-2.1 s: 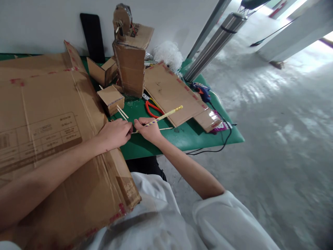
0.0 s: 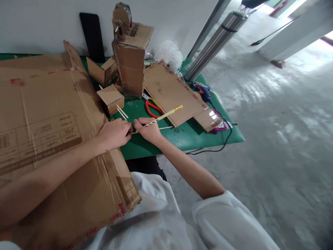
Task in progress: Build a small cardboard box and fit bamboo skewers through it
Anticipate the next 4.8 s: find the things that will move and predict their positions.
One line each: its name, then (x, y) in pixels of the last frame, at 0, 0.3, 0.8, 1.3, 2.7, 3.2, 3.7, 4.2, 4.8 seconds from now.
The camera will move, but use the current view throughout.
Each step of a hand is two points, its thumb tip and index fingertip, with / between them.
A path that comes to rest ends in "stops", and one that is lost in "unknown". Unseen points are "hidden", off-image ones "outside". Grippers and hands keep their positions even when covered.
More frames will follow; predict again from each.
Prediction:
yellow patterned pencil: (160, 118) (160, 117) (159, 118) (160, 118) (159, 118) (160, 118) (156, 145) (155, 147) (153, 146)
bamboo skewer: (149, 131) (149, 131) (149, 131) (149, 131) (150, 132) (150, 132) (152, 127) stops
right hand: (133, 120)/(145, 129) (133, 120)/(145, 129) (133, 120)/(145, 129) (134, 121)/(145, 128) (133, 121)/(145, 129) (132, 120)/(145, 129) (139, 128)/(139, 127) (145, 128)/(141, 129) (146, 129)/(143, 131)

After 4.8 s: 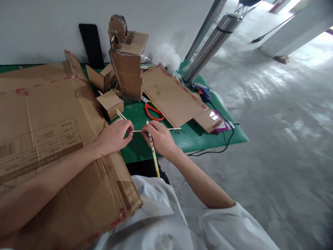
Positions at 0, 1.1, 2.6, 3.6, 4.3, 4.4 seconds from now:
yellow patterned pencil: (153, 149) (167, 132) (163, 128) stops
bamboo skewer: (154, 130) (152, 140) stops
left hand: (131, 133)/(131, 133) (128, 138)/(129, 138) stops
right hand: (146, 133)/(142, 134) (139, 123)/(140, 134) (132, 127)/(146, 137) (134, 128)/(145, 136) stops

